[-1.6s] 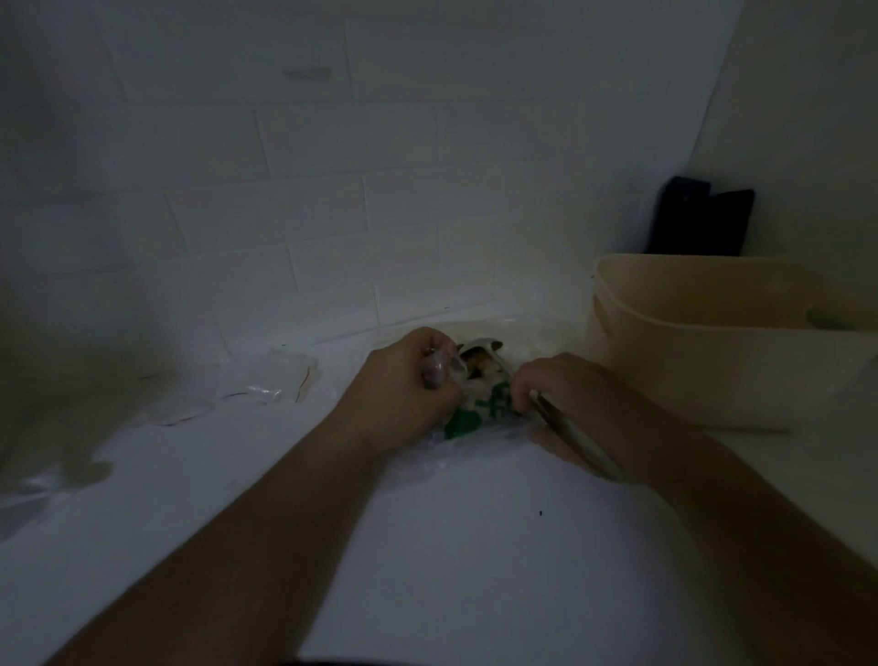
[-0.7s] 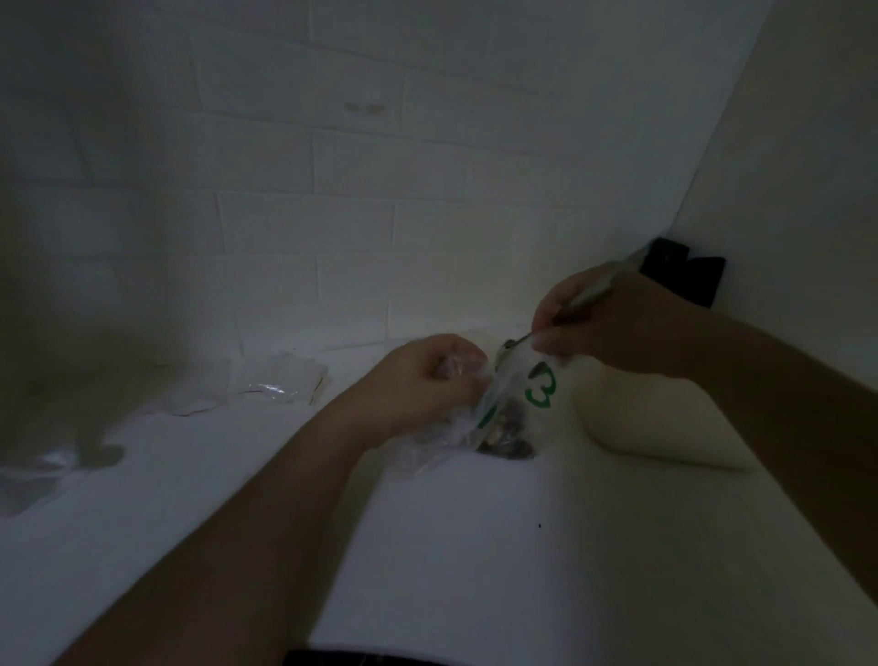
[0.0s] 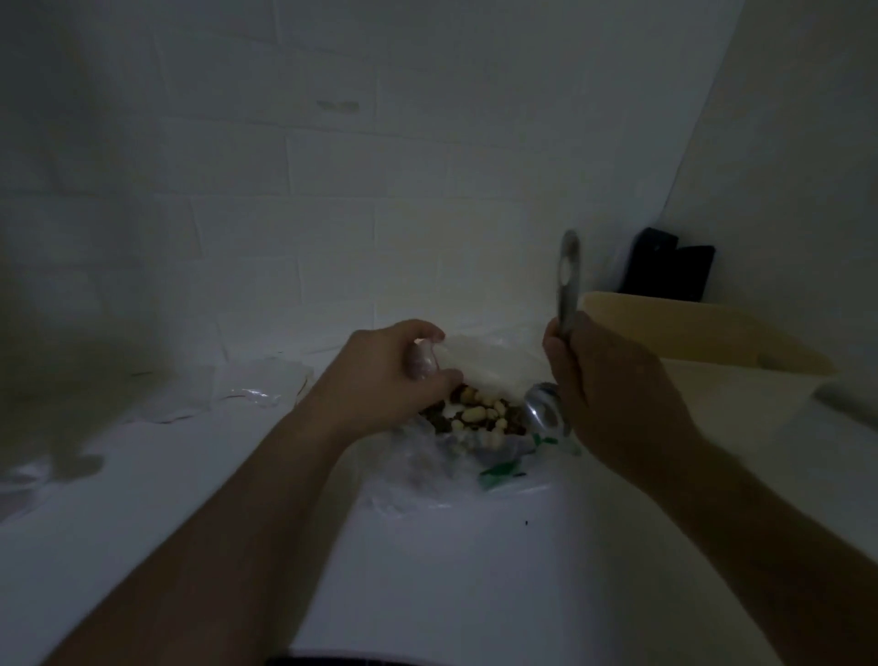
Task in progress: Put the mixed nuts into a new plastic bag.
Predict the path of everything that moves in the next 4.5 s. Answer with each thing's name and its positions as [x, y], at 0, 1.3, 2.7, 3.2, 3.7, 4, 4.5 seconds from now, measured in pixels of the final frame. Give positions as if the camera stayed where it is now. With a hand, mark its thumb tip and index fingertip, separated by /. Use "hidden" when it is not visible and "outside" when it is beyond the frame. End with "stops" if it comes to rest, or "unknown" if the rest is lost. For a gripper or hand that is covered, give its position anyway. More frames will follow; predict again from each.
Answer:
long metal spoon: [565, 330] [584, 379] [611, 374] [614, 373] [651, 331] [617, 317] [550, 317]
large clear nut bag with green print: [469, 428] [498, 443] [485, 449] stops
small zip bag with red seal line: [424, 360] [469, 384] [447, 395] [449, 399] [459, 389] [467, 388] [471, 386]
left hand: [458, 371]/[443, 339] [485, 368]/[482, 362] [481, 427]/[463, 372] [470, 437]/[468, 364] [487, 420]/[473, 366] [507, 418]/[488, 382] [510, 407]/[484, 376]
right hand: [550, 335]/[553, 353] [578, 367]/[555, 405] [604, 363]/[587, 381] [606, 364]/[591, 382] [635, 324]/[615, 346] [595, 318]/[578, 327] [534, 320]/[530, 326]

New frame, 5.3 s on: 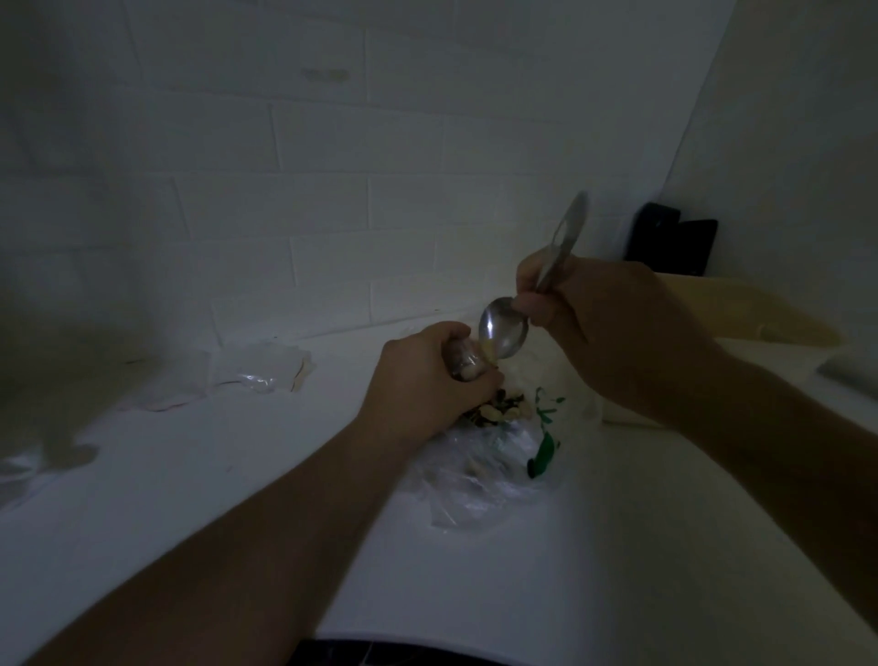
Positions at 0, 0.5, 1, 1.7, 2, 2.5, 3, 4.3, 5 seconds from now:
long metal spoon: [543, 280] [584, 284] [537, 331] [533, 344] [543, 335] [541, 334] [606, 320] [624, 258] [608, 221]
small zip bag with red seal line: [466, 358] [433, 324] [429, 338] [422, 344] [418, 340] [420, 333] [414, 353] [443, 368] [447, 356]
left hand: [500, 377]/[470, 330] [475, 328]/[433, 284] [475, 357]/[433, 298] [425, 340]/[416, 350] [424, 331]/[415, 339] [423, 313]/[424, 323] [414, 345]/[418, 320] [455, 404]/[460, 343] [469, 391]/[452, 338]
right hand: [519, 286]/[525, 298] [565, 285]/[554, 294] [524, 327]/[523, 335] [513, 337]/[505, 355] [534, 328]/[527, 341] [523, 325]/[506, 352] [593, 309]/[579, 329] [609, 244]/[592, 277] [577, 223]/[568, 250]

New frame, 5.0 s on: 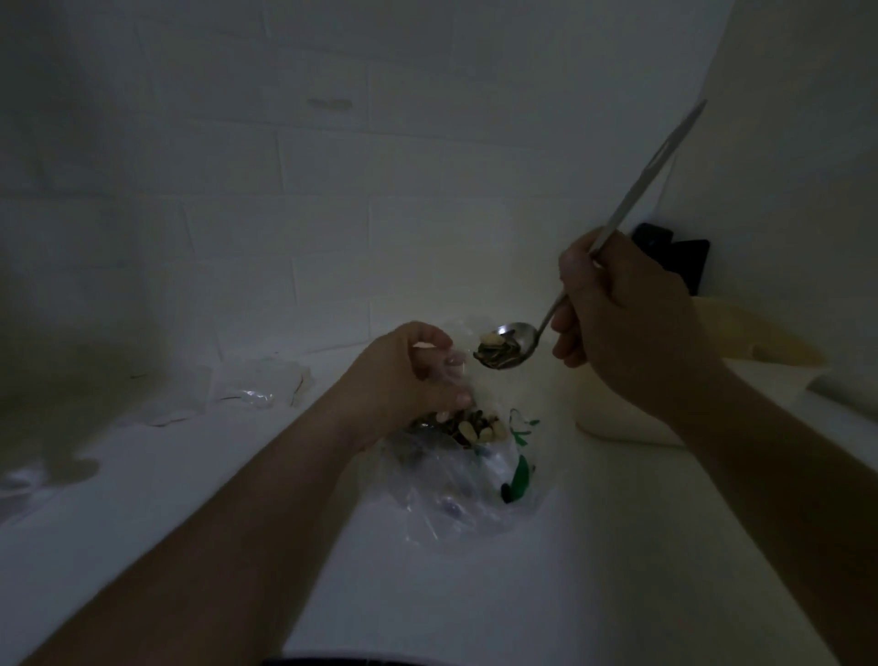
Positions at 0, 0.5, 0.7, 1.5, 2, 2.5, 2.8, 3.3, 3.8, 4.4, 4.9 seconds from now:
long metal spoon: [597, 247] [495, 289] [484, 302] [530, 367] [549, 385] [597, 330] [611, 283] [500, 313] [559, 340] [547, 439] [594, 447]
small zip bag with red seal line: [444, 373] [462, 377] [457, 377] [417, 378] [429, 372] [437, 381] [453, 389] [453, 386] [446, 372] [445, 363] [462, 373]
left hand: [465, 409]/[449, 356] [499, 400]/[451, 332] [495, 394]/[448, 326] [458, 370]/[403, 331] [463, 360]/[407, 330] [468, 378]/[421, 318] [489, 404]/[449, 332] [488, 401]/[447, 327] [474, 382]/[432, 318] [434, 350]/[441, 328] [453, 344]/[450, 335]
right hand: [567, 249]/[559, 274] [489, 290]/[489, 295] [480, 302]/[481, 303] [516, 356]/[512, 381] [523, 385]/[508, 396] [580, 328]/[566, 343] [584, 284]/[576, 294] [489, 313]/[490, 311] [541, 335]/[535, 331] [534, 442]/[504, 418] [467, 349]/[459, 343]

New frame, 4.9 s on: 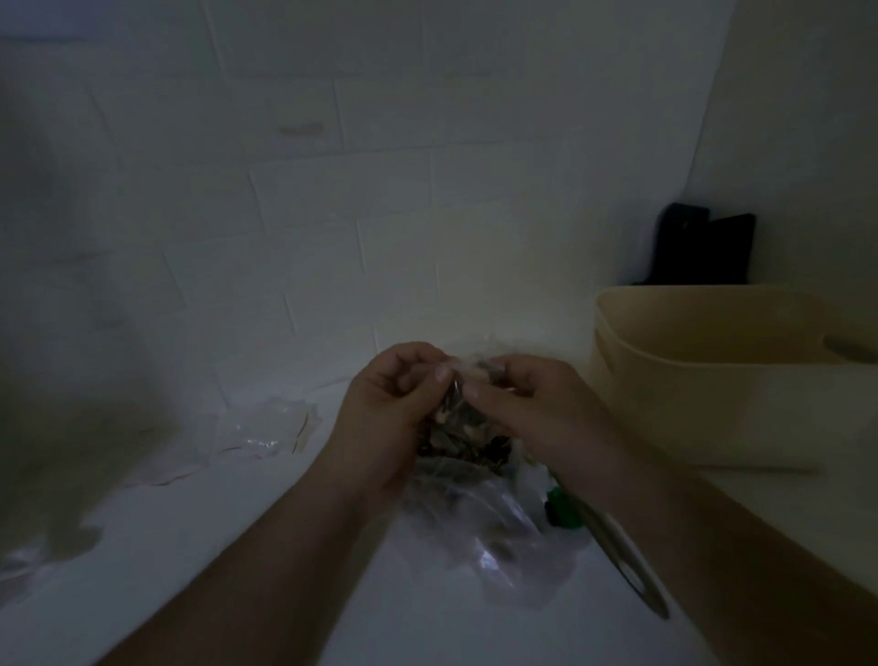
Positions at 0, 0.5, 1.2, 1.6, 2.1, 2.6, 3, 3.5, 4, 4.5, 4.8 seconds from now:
small zip bag with red seal line: [462, 405] [479, 419] [488, 427] [490, 400] [483, 378] [482, 376] [497, 375] [481, 386] [478, 408] [486, 418] [478, 412]
left hand: [448, 373]/[447, 362] [475, 395]/[481, 396] [485, 381]/[471, 414] [496, 428]/[487, 391] [480, 389]/[495, 381] [496, 416]/[471, 359] [497, 399]/[481, 366] [482, 397]/[481, 376] [480, 384]/[487, 375] [465, 378]/[477, 383] [455, 373]/[464, 378]
right hand: [465, 378]/[457, 370] [486, 397]/[471, 390] [494, 381]/[486, 396] [510, 364]/[498, 369] [500, 372]/[480, 358] [481, 376]/[483, 368] [519, 373]/[490, 354] [486, 391]/[483, 371] [496, 369]/[485, 363] [503, 369]/[501, 372] [503, 372]/[507, 374]

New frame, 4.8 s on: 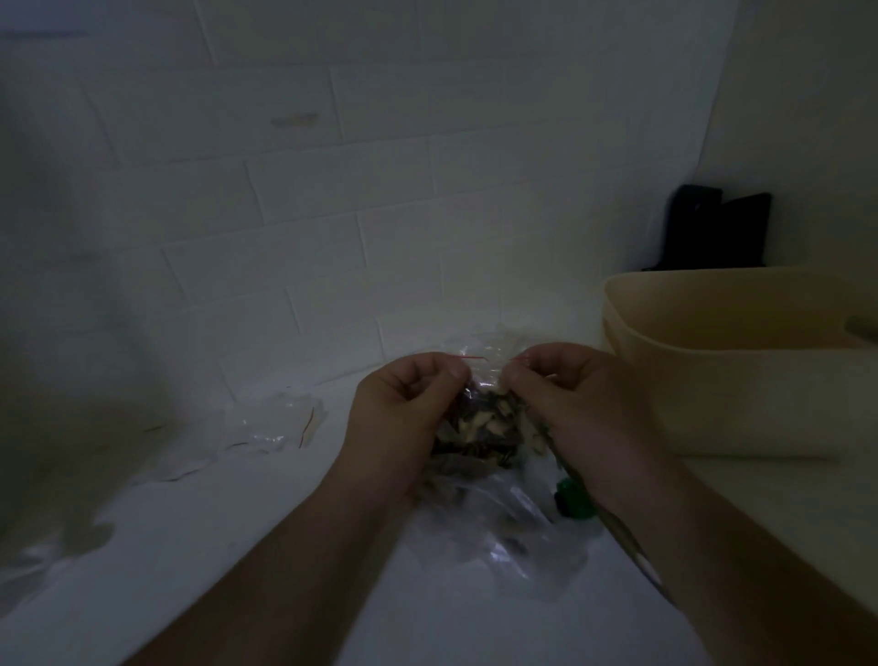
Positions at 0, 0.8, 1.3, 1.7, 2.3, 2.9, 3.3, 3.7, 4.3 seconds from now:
small zip bag with red seal line: [483, 408] [480, 415] [482, 420] [486, 417] [482, 417] [484, 421] [483, 419] [482, 415] [497, 361]
left hand: [458, 368]/[467, 373] [459, 369]/[473, 377] [465, 370]/[478, 392] [465, 372]/[475, 375] [469, 377]/[483, 394] [473, 377]/[476, 381] [464, 369]/[475, 379] [453, 361]/[472, 376] [472, 375]/[479, 363]
right hand: [507, 366]/[511, 368] [504, 368]/[503, 370] [500, 375]/[502, 371] [501, 369]/[500, 377] [490, 378]/[489, 376] [497, 372]/[500, 377] [501, 375]/[516, 388] [506, 365]/[505, 364] [508, 366]/[506, 348]

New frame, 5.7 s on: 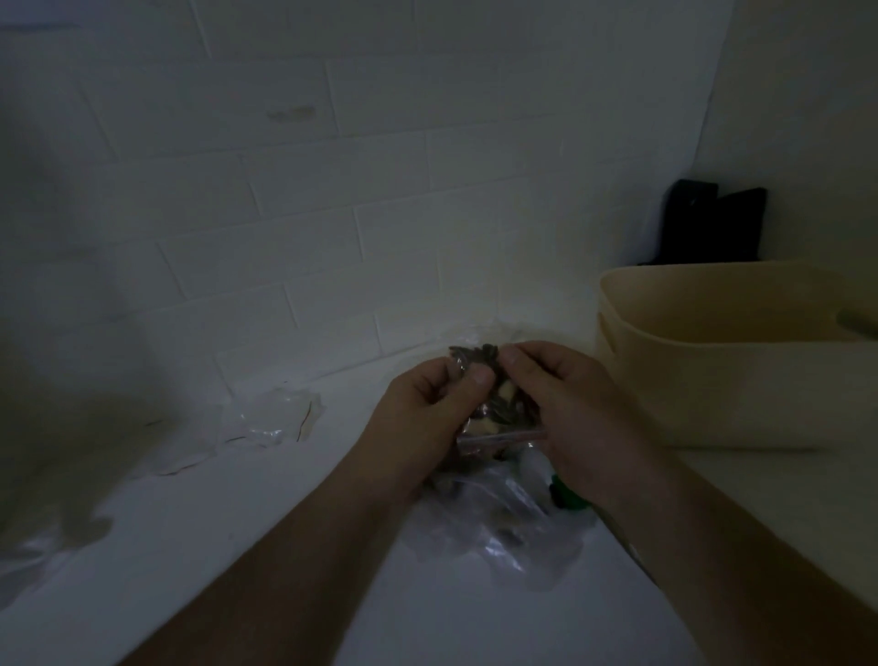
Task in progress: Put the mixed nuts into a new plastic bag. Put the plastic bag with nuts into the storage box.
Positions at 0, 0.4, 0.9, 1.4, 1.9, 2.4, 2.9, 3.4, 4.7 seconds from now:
long metal spoon: [604, 519] [604, 519] [604, 519] [604, 519] [604, 519] [604, 519] [604, 519] [604, 519] [589, 398]
large clear nut bag with green print: [497, 483] [497, 483] [497, 483] [497, 483] [497, 483] [497, 483] [497, 483] [497, 483] [481, 409]
small zip bag with red seal line: [494, 398] [487, 388] [507, 371] [751, 212] [765, 345] [717, 367] [716, 368] [715, 358] hidden
beige plastic storage box: [739, 356] [739, 356] [739, 356] [710, 357] [767, 350] [784, 358] [788, 350] [771, 340] [759, 339]
left hand: [485, 369]/[490, 383] [478, 374]/[486, 373] [499, 322]/[500, 349] [624, 252]/[595, 274] [635, 282]/[638, 301] [654, 283]/[663, 283] [663, 278]/[655, 292] [629, 277]/[634, 290] [429, 399]/[436, 413]
right hand: [505, 352]/[488, 357] [499, 360]/[474, 365] [537, 324]/[498, 338] [782, 154]/[759, 188] [772, 296]/[759, 307] [714, 340]/[708, 340] [713, 352]/[721, 360] [724, 345]/[717, 364] [595, 410]/[581, 422]

